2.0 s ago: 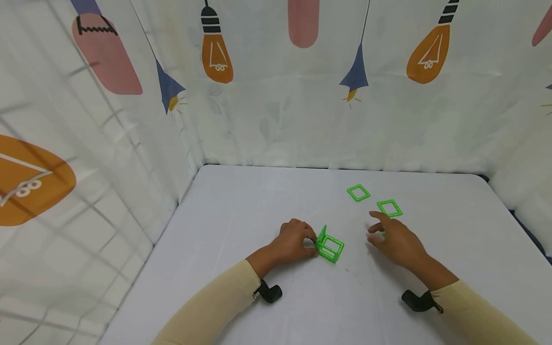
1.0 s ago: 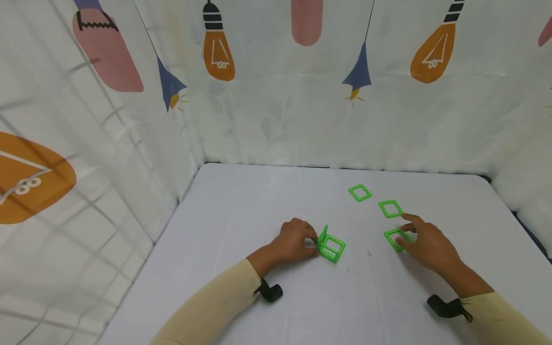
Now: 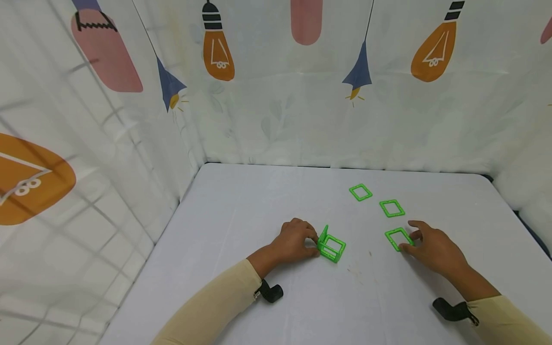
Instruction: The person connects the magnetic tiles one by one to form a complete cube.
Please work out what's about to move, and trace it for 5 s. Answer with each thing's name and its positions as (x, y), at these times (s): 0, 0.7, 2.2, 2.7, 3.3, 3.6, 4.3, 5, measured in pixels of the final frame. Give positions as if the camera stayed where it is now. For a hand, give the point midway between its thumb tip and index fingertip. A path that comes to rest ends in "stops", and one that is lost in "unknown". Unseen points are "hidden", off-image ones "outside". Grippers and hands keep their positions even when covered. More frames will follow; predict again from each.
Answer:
green square magnetic tile: (399, 239) (403, 238) (394, 237) (390, 230) (381, 227) (376, 225) (364, 225) (354, 226)
right hand: (401, 238) (401, 242) (396, 238) (394, 231) (385, 229) (380, 228) (367, 227) (357, 228)

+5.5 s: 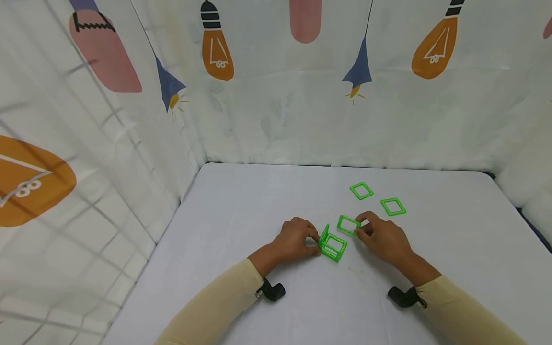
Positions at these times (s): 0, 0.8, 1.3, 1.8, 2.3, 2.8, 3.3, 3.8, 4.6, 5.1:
green square magnetic tile: (348, 226) (341, 230) (340, 231) (338, 233) (337, 233) (338, 233) (338, 233) (336, 232) (333, 230) (331, 232)
right hand: (351, 229) (344, 234) (342, 236) (339, 237) (339, 238) (341, 235) (341, 242) (338, 243) (339, 239) (343, 237)

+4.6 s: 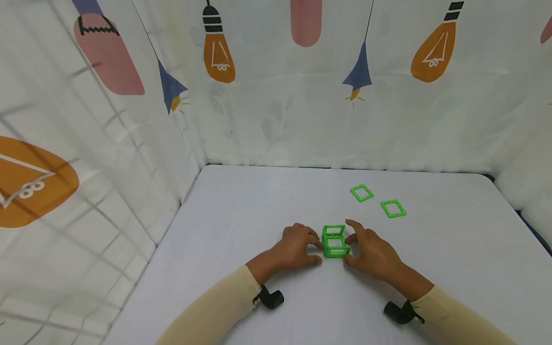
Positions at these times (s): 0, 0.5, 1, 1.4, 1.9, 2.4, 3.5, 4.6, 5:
left hand: (315, 259) (312, 247) (315, 251) stops
right hand: (340, 241) (343, 239) (340, 235) (340, 233) (341, 234) (340, 233) (387, 207) (394, 205) (394, 205)

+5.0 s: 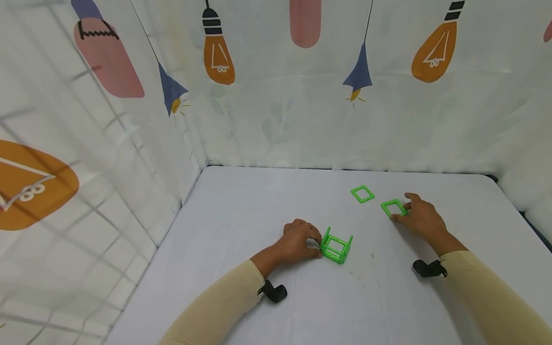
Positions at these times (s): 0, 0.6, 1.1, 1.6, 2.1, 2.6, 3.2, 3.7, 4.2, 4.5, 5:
green square magnetic tile: (394, 209) (397, 208) (393, 212) (390, 212) (386, 215) (379, 215) (364, 221) (357, 223) (349, 226) (346, 228) (343, 230)
right hand: (395, 207) (395, 210) (395, 214) (393, 214) (388, 212) (382, 215) (367, 223) (359, 226) (351, 228) (348, 231) (345, 234)

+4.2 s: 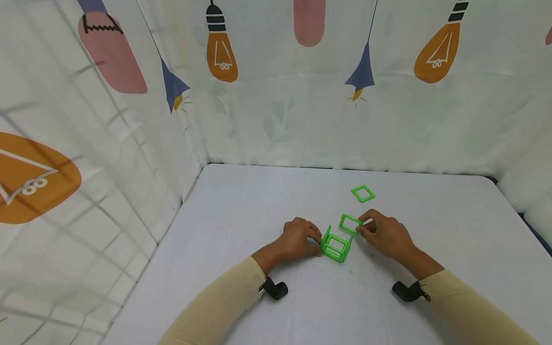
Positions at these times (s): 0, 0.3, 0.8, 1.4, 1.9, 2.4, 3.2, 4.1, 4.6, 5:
green square magnetic tile: (350, 225) (347, 227) (344, 229) (343, 232) (342, 234) (341, 235) (340, 234) (338, 234) stops
right hand: (352, 228) (349, 230) (346, 233) (345, 236) (345, 237) (345, 238) (345, 238) (340, 249) stops

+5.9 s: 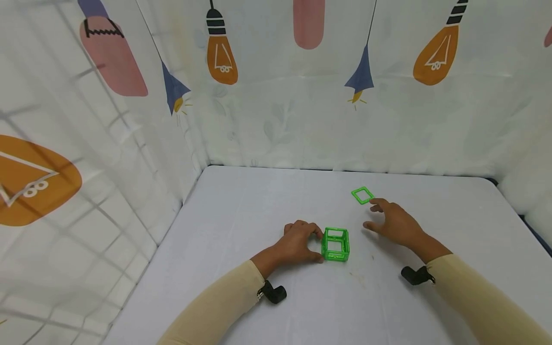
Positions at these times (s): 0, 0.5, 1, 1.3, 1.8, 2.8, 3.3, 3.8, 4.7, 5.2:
green square magnetic tile: (363, 196) (363, 196) (364, 196) (364, 195) (362, 196) (362, 202) (360, 206) (357, 210) (352, 221) (348, 226)
right hand: (361, 215) (364, 200) (362, 197) (362, 197) (362, 196) (366, 197) (360, 207) (357, 210) (351, 220) (347, 224)

